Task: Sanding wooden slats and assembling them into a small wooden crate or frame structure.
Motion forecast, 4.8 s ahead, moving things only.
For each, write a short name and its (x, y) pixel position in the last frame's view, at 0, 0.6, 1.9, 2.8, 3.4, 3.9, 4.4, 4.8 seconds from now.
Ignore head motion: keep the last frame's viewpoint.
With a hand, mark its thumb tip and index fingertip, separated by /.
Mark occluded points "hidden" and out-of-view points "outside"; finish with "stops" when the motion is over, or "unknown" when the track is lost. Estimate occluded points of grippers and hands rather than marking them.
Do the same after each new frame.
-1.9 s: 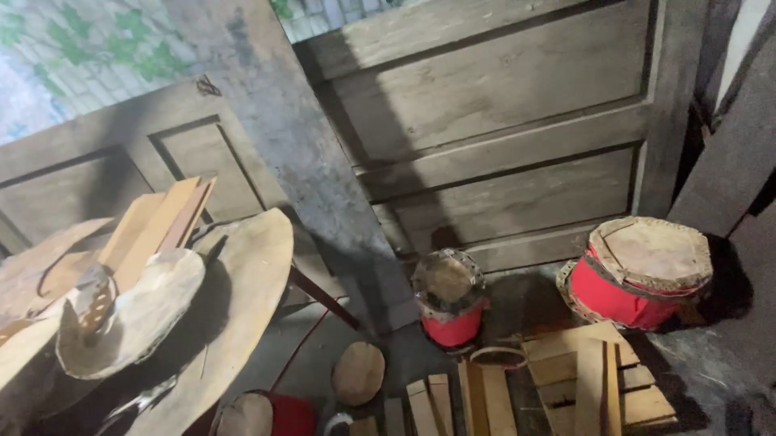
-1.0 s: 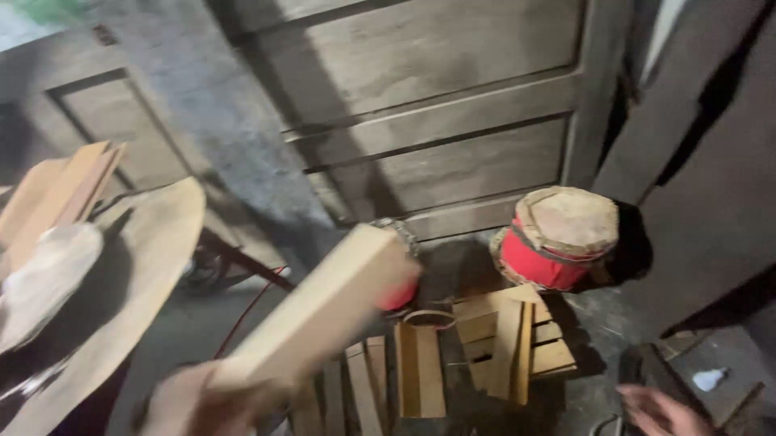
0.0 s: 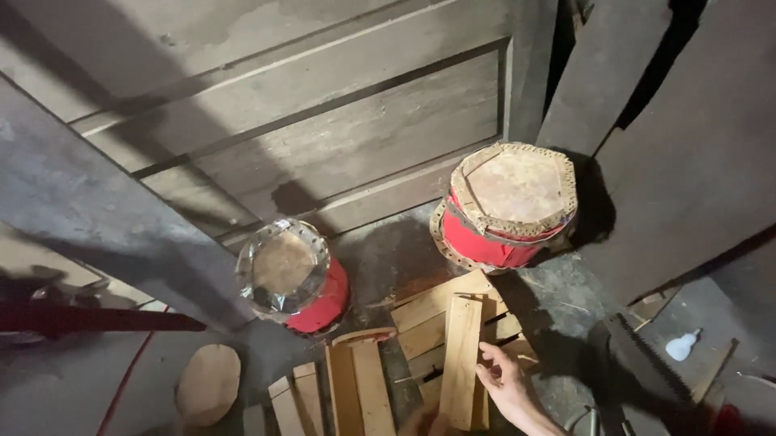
grooved pale wooden slat piece: (460, 361) (461, 362) (408, 420) (448, 395) (514, 367) (517, 371) (504, 363) (494, 356)
pair of loose wooden slats: (481, 394) (481, 394) (481, 394) (481, 394) (462, 344) (462, 345) (298, 424) outside
left hand: (448, 413)/(446, 405) (444, 411)/(438, 414) (366, 411)/(335, 390) (356, 409)/(329, 395) (489, 394)/(449, 338) (480, 399)/(442, 337) outside outside
right hand: (480, 368)/(481, 347) (479, 372)/(479, 348) outside/(422, 430) (473, 413)/(470, 397) (515, 376)/(503, 360) (526, 368)/(523, 362) unknown

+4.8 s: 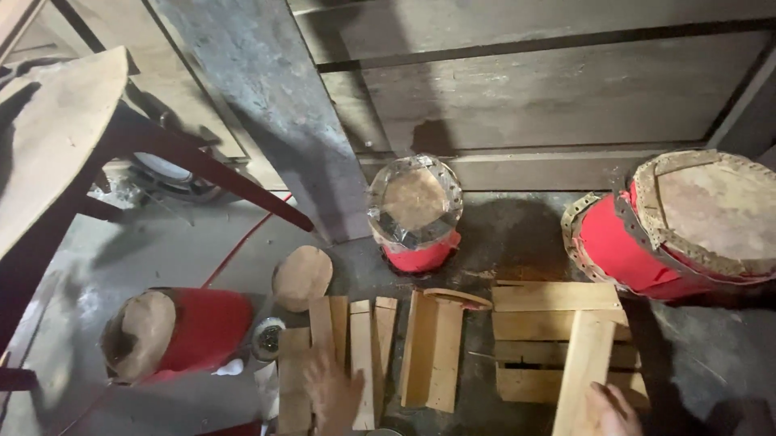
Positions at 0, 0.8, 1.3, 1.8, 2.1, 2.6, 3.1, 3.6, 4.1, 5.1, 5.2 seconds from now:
grooved pale wooden slat piece: (584, 375) (491, 386) (474, 382) (461, 375) (464, 369) (457, 366) (464, 365) (526, 370) (559, 382) (569, 373) (565, 371)
wooden slat frame with hoop: (433, 349) (438, 351) (436, 349) (432, 350) (433, 349) (427, 352) (428, 350) (483, 356) (515, 358) (523, 353) (521, 351)
left hand: (361, 370)/(328, 337) (432, 355)/(421, 342) (427, 353)/(424, 345) (432, 353)/(425, 342) (428, 347)/(424, 344) (433, 358)/(423, 346) (431, 352)/(431, 337) (479, 356)/(483, 336) (505, 356)/(505, 349) (511, 350)/(505, 344) (507, 349)/(506, 343)
right hand: (593, 385)/(589, 387) (499, 399)/(504, 389) (479, 382)/(482, 372) (476, 379)/(475, 371) (474, 362)/(473, 365) (465, 357)/(473, 355) (472, 355)/(470, 353) (537, 363)/(551, 359) (569, 379)/(582, 372) (582, 364)/(592, 346) (578, 365)/(585, 345)

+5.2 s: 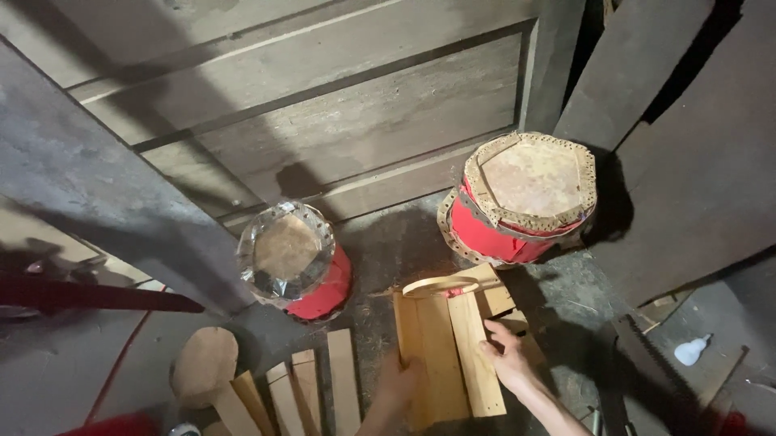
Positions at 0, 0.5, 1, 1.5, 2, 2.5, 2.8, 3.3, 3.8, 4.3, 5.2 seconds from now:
left hand: (415, 360)/(416, 353) (416, 360)/(416, 352) (417, 360)/(418, 352) (416, 359)/(417, 356) (417, 360)/(422, 356) (418, 357)/(423, 356) (417, 357)/(419, 358) (417, 361)/(424, 353) (427, 363)/(412, 337) (425, 366)/(411, 342) (425, 373)/(410, 353)
right hand: (484, 345)/(486, 325) (485, 347)/(486, 325) (486, 348)/(487, 326) (485, 347)/(486, 326) (483, 349)/(483, 316) (486, 350)/(484, 319) (485, 348)/(486, 317) (484, 351)/(484, 320) (483, 349)/(484, 318) (467, 362)/(486, 316) (462, 374)/(491, 328)

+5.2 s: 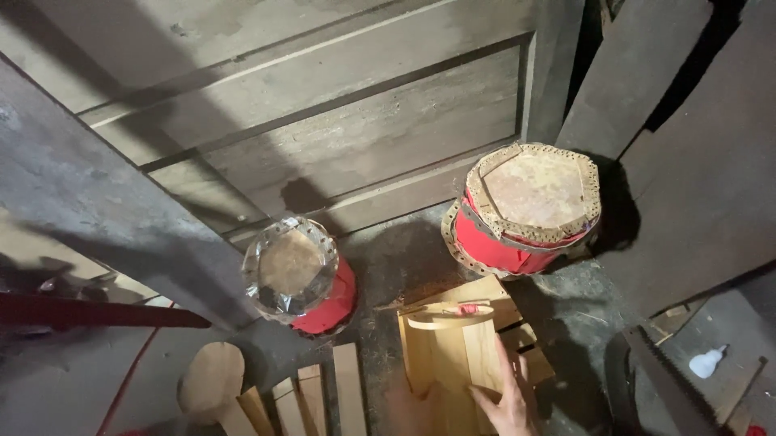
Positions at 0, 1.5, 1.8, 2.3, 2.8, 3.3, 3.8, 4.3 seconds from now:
left hand: (433, 388)/(417, 367) (433, 370)/(420, 344) (433, 364)/(422, 344) (431, 360)/(416, 338) (428, 343)/(396, 311) (441, 299)/(448, 285) (441, 299)/(447, 292) (471, 297)/(484, 291)
right hand: (471, 389)/(499, 341) (468, 375)/(497, 327) (466, 374)/(497, 325) (469, 374)/(495, 325) (467, 373)/(497, 325) (478, 383)/(499, 340) (469, 376)/(499, 339) (468, 375)/(504, 346)

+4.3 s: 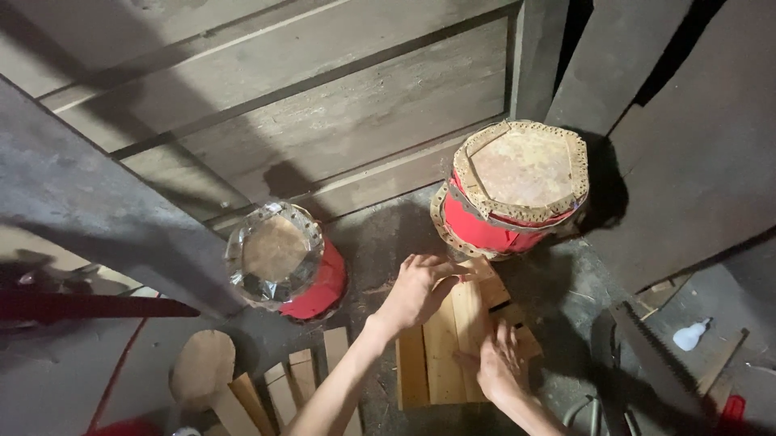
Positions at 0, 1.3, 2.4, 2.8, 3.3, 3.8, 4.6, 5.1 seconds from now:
left hand: (456, 279)/(469, 272) (483, 282)/(491, 282) (420, 290)/(397, 262) (412, 328)/(417, 318) (416, 328)/(417, 318) (428, 323)/(412, 317) (426, 334)/(423, 326) (421, 331)/(413, 321)
right hand: (456, 354)/(492, 325) (467, 345)/(475, 303) (488, 281)/(475, 274) (486, 282)/(474, 277) (486, 282)/(476, 277) (487, 282)/(476, 276) stops

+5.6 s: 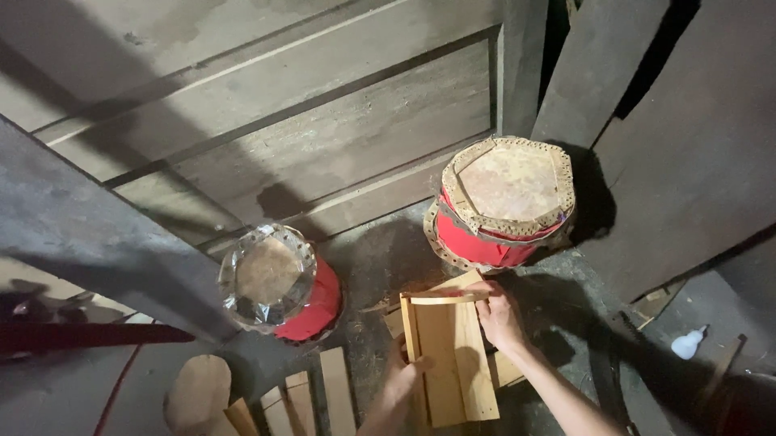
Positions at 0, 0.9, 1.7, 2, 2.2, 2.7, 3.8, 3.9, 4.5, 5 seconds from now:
left hand: (434, 356)/(406, 333) (428, 355)/(398, 326) (432, 357)/(422, 334) (430, 360)/(417, 352) (432, 360)/(409, 333) (419, 361)/(413, 362) (455, 290)/(462, 290) (460, 296)/(472, 291) (456, 288)/(462, 290) (459, 296)/(461, 288)

